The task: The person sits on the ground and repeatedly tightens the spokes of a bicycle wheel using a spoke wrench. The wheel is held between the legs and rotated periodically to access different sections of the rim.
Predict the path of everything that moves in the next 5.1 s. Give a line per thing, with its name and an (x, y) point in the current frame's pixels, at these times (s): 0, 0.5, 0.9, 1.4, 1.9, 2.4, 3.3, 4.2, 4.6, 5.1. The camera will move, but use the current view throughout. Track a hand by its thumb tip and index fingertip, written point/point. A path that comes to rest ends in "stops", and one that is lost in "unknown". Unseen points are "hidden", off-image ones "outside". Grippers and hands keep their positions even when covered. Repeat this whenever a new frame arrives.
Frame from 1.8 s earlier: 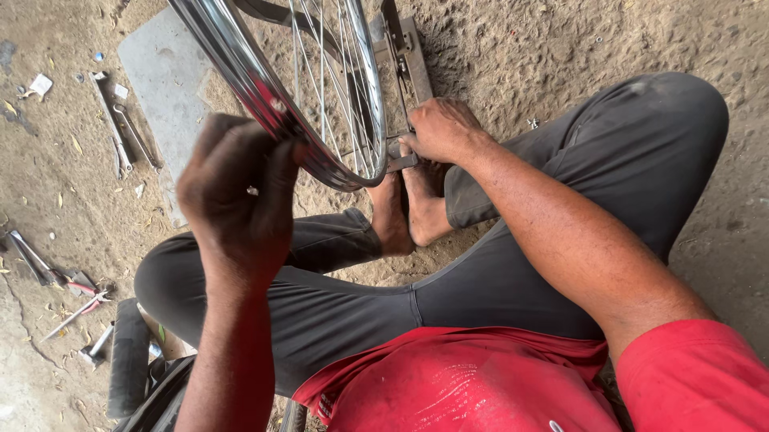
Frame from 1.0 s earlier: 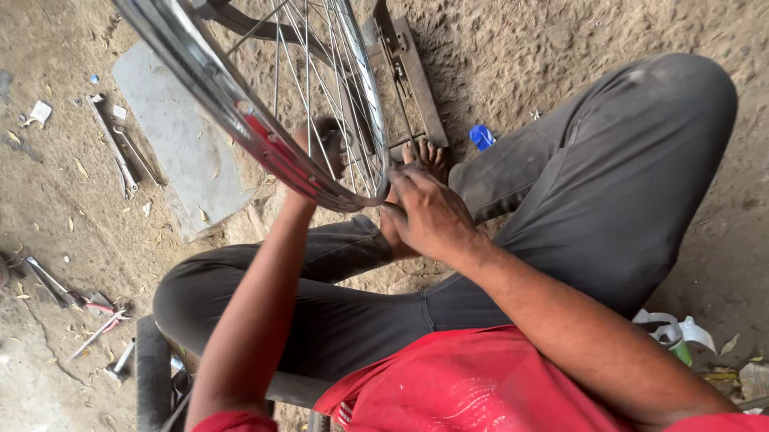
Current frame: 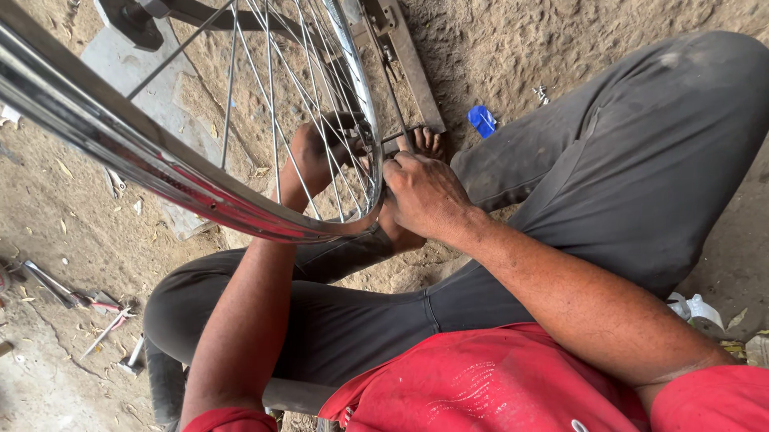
chrome spoked bicycle wheel: (228, 102) (231, 101) (230, 105) (232, 107) (237, 111) (247, 114) (232, 112) (237, 115) (243, 116) (246, 116)
small round metal spoke wrench: (358, 138) (358, 137) (358, 137) (369, 156) (364, 153) (364, 158) (357, 136) (354, 132) (368, 165) (357, 162)
left hand: (360, 141)/(357, 119) (364, 142)/(360, 121) (366, 144)/(361, 119) (374, 133)/(360, 125) (361, 156)/(362, 128) (367, 132)/(352, 126) (351, 135)/(348, 121) (366, 144)/(354, 120) (370, 129)/(355, 126) (339, 183)/(331, 130)
right hand: (397, 195)/(397, 178) (397, 196)/(397, 180) (395, 194)/(398, 182) (393, 191)/(401, 189) (386, 202)/(399, 194) (392, 197)/(396, 188) (396, 197)/(393, 174) (392, 195)/(397, 186) (391, 194)/(398, 191) (377, 204)/(384, 178)

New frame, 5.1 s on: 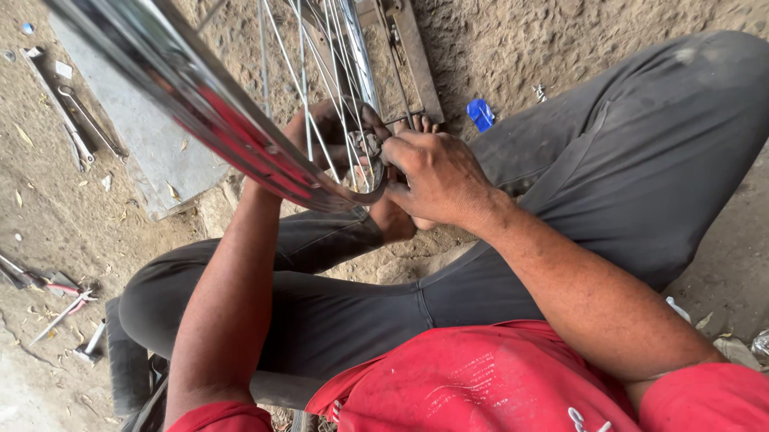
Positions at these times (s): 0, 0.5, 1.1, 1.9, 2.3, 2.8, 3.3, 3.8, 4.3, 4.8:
chrome spoked bicycle wheel: (252, 86) (248, 78) (247, 86) (253, 86) (250, 90) (258, 80) (288, 73) (299, 61) (304, 68) (289, 73)
small round metal spoke wrench: (365, 145) (374, 133) (366, 149) (375, 155) (361, 175) (371, 148) (373, 139) hidden hidden hidden
left hand: (345, 166)/(340, 110) (376, 129)/(369, 113) (350, 109)/(349, 91) (380, 122)/(364, 115) (336, 178)/(357, 144) (370, 142)/(360, 121) (353, 128)/(346, 94) (320, 103)/(317, 100) (336, 133)/(328, 123) (343, 133)/(335, 108)
right hand: (384, 191)/(394, 164) (394, 174)/(399, 162) (396, 184)/(396, 164) (382, 187)/(396, 180) (368, 221)/(388, 195) (399, 178)/(399, 157) (398, 173)/(400, 163) (374, 189)/(387, 190) (417, 154)/(420, 147) (414, 154)/(416, 146)

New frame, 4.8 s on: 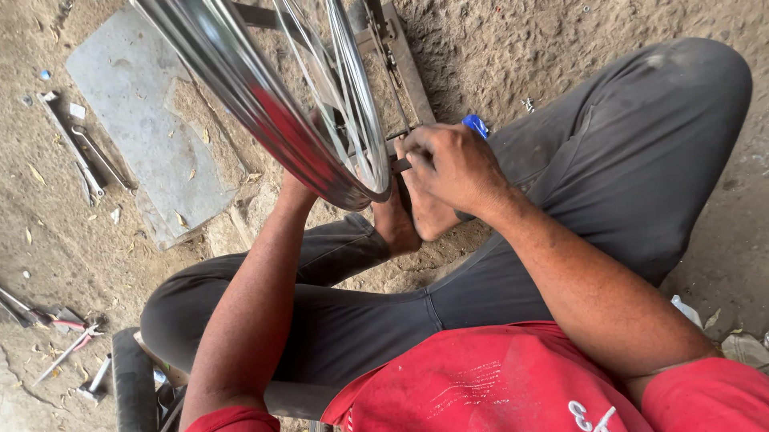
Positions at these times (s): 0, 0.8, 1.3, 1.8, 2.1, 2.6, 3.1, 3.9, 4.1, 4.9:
chrome spoked bicycle wheel: (286, 84) (270, 84) (239, 84) (240, 86) (239, 86) (237, 86) (244, 80) (250, 89) (242, 88) (242, 84)
small round metal spoke wrench: hidden hidden (367, 127) (363, 133) (364, 136) (365, 133) (380, 138) (381, 169) (379, 163) hidden
left hand: (340, 142)/(332, 118) (340, 122)/(338, 112) (362, 127)/(359, 115) (360, 129)/(355, 114) (371, 133)/(364, 121) (372, 137)/(365, 117) (365, 145)/(377, 123) (368, 173)/(374, 137) (383, 155)/(368, 138) (346, 143)/(341, 128)
right hand: (411, 156)/(411, 148) (401, 189)/(399, 166) (400, 188)/(398, 170) (400, 183)/(401, 175) (401, 183)/(400, 171) (401, 185)/(402, 177) (400, 185)/(404, 183) (396, 210)/(403, 193) (399, 196)/(394, 173) (398, 198)/(398, 184)

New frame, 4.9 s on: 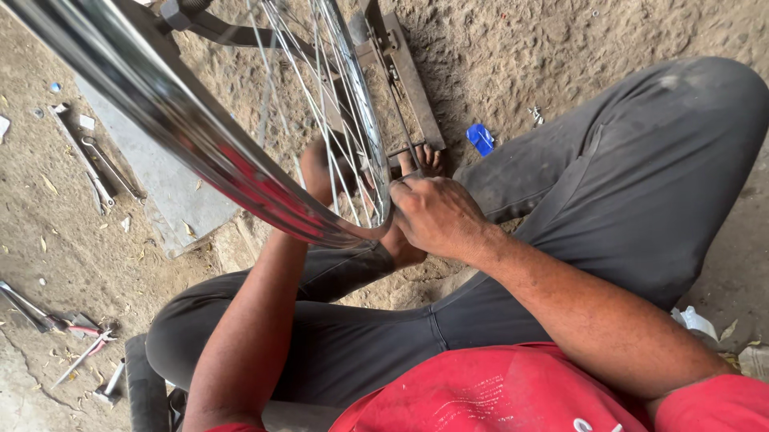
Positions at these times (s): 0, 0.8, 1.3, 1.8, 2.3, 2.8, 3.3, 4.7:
chrome spoked bicycle wheel: (246, 102) (225, 85) (229, 90) (232, 97) (235, 97) (240, 105) stops
small round metal spoke wrench: hidden (372, 153) (380, 163) (380, 170) (366, 150) (371, 152) (376, 160) (368, 153)
left hand: (350, 155)/(344, 140) (376, 156)/(376, 131) (391, 147)/(379, 143) (379, 160)/(376, 145) (358, 142)/(354, 126) (374, 150)/(372, 131) (374, 153)/(361, 136) (366, 149)/(372, 134)

